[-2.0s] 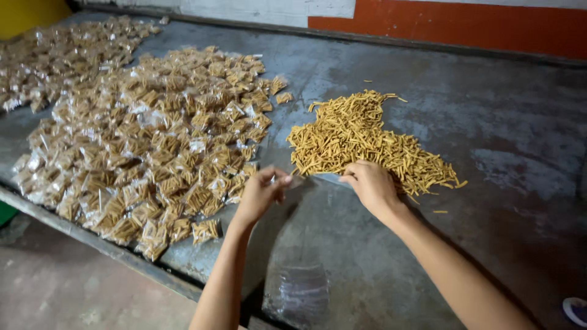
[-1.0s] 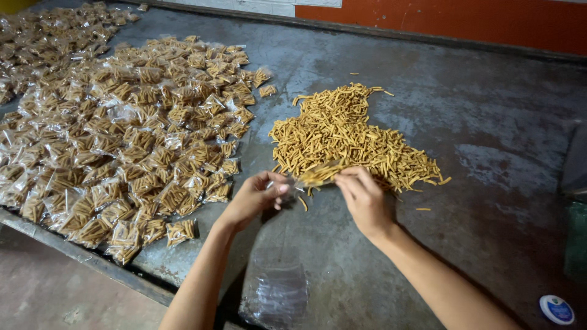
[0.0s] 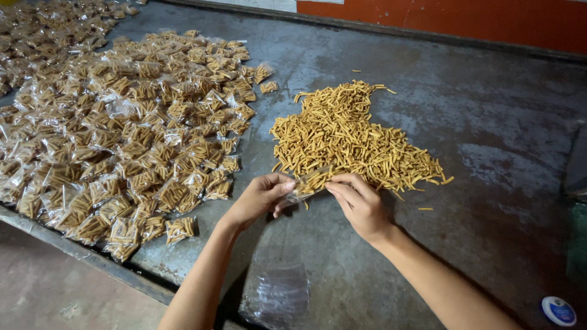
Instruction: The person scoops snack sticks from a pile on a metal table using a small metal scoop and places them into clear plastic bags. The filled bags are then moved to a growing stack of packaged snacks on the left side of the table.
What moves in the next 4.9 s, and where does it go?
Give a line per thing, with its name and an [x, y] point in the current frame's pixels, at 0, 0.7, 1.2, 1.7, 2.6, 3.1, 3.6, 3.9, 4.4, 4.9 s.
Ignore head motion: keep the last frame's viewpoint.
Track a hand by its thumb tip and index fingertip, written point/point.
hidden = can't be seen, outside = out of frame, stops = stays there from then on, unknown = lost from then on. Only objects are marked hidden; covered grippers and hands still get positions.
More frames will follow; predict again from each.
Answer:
small metal scoop: [313, 182] [310, 185] [330, 189] [323, 195] stops
small clear plastic bag: [293, 194] [306, 211] [312, 206] [316, 209] [326, 211] [315, 207] [319, 207] [323, 212] stops
left hand: [293, 186]/[294, 188] [312, 226]/[319, 211] [318, 221]/[320, 207] [325, 226]/[325, 210] [323, 216]/[328, 209] [328, 217]/[326, 207] [328, 215]/[326, 204] [332, 210]/[336, 205] [333, 219]/[331, 214] [333, 221]/[338, 217]
right hand: [330, 188]/[324, 186] [322, 188]/[316, 194] [331, 179]/[328, 175] [326, 183]/[319, 178] [320, 192]/[319, 193] [315, 204]/[315, 192] [321, 196]/[322, 195] [319, 202]/[323, 201] [326, 181]/[322, 183] [330, 201]/[326, 200]

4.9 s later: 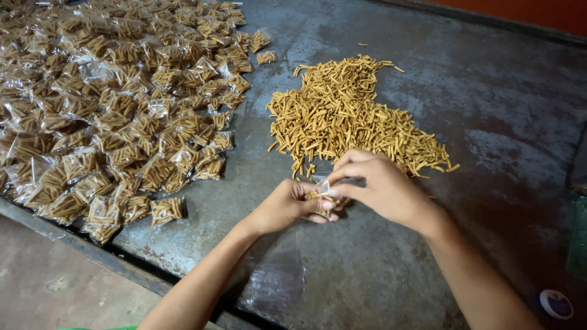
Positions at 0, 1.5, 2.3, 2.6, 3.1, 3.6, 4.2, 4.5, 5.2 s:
small clear plastic bag: [325, 198] [323, 201] [323, 198] [341, 206] [337, 205] [326, 197] [321, 171] [317, 181] [47, 100]
left hand: [335, 207]/[339, 202] [336, 212]/[343, 201] [337, 211]/[343, 183] [284, 178]/[337, 165] [333, 209]/[336, 183] [324, 193]/[328, 186] [318, 175]/[304, 176] [326, 185]/[333, 175] [103, 60]/[78, 73]
right hand: [333, 187]/[329, 185] [334, 196]/[327, 185] [326, 187]/[333, 154] [337, 184]/[339, 188] [320, 180]/[319, 167] [327, 183]/[327, 181] [330, 170]/[339, 183] [333, 166]/[339, 172] [287, 208]/[293, 216]

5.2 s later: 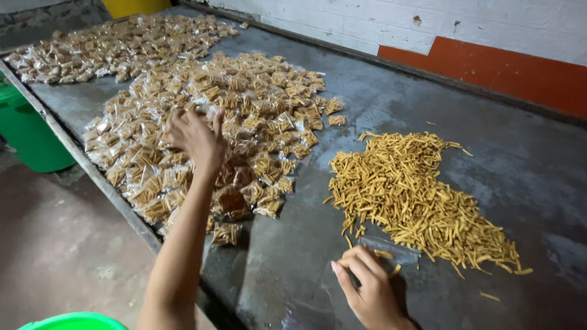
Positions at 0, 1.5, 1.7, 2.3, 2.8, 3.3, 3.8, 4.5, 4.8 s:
small metal scoop: [391, 252] [379, 219] [387, 228] [395, 215] [386, 214] [384, 215] [387, 217] [378, 224] [379, 224]
small clear plastic bag: hidden [328, 259] [349, 202] [343, 219] [344, 225] [347, 223] [351, 217] [347, 237] [350, 238]
left hand: [222, 110]/[202, 116] [324, 251]/[318, 240] [355, 205]/[348, 198] [341, 207]/[339, 219] [343, 211]/[356, 209] [348, 219]/[359, 217] [352, 210]/[353, 223] [352, 233]/[358, 220] [354, 233]/[363, 221]
right hand: [337, 264]/[340, 274] [395, 221]/[394, 217] [399, 238]/[399, 233] [407, 229]/[405, 226] [413, 227]/[410, 223] [412, 225]/[410, 224] [412, 225]/[412, 224] [401, 229]/[397, 227] [400, 232]/[393, 228]

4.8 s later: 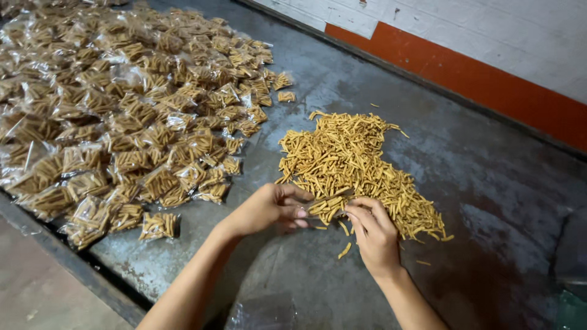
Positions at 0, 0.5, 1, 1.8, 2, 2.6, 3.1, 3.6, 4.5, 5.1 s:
small metal scoop: [331, 204] [337, 213] [334, 211] [350, 208] stops
small clear plastic bag: [301, 220] [312, 237] [311, 238] [320, 237] [325, 233] [321, 239] [325, 237] [325, 237] [328, 229] [328, 228]
left hand: [305, 215]/[314, 202] [315, 227]/[327, 226] [318, 229]/[328, 222] [324, 241]/[334, 210] [329, 246]/[323, 244] [330, 247]/[325, 242] [325, 255]/[327, 252] [329, 259]/[321, 248] [333, 237]/[331, 228] [331, 219]/[327, 219]
right hand: [351, 212]/[345, 208] [359, 212]/[349, 209] [357, 226]/[349, 220] [332, 226]/[327, 222] [348, 227]/[344, 214] [337, 224]/[336, 229] [343, 219]/[331, 222] [332, 223]/[335, 232] [340, 219]/[339, 230] [339, 220]/[339, 224]

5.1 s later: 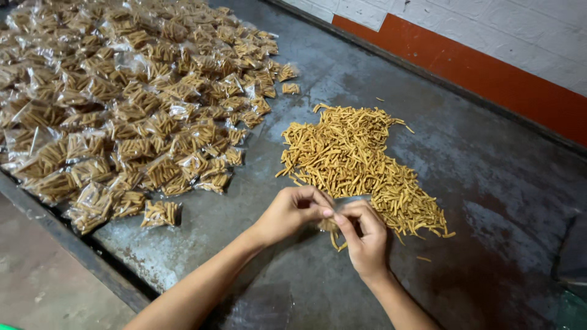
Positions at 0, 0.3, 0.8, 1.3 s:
small clear plastic bag: [328, 222] [340, 205] [339, 201] [328, 214]
left hand: [331, 212]/[328, 213] [332, 205]/[324, 204] [326, 203]/[312, 210] [310, 220]/[345, 209]
right hand: [340, 214]/[340, 218] [351, 216]/[351, 227] [353, 206]/[353, 201] [343, 206]/[335, 195]

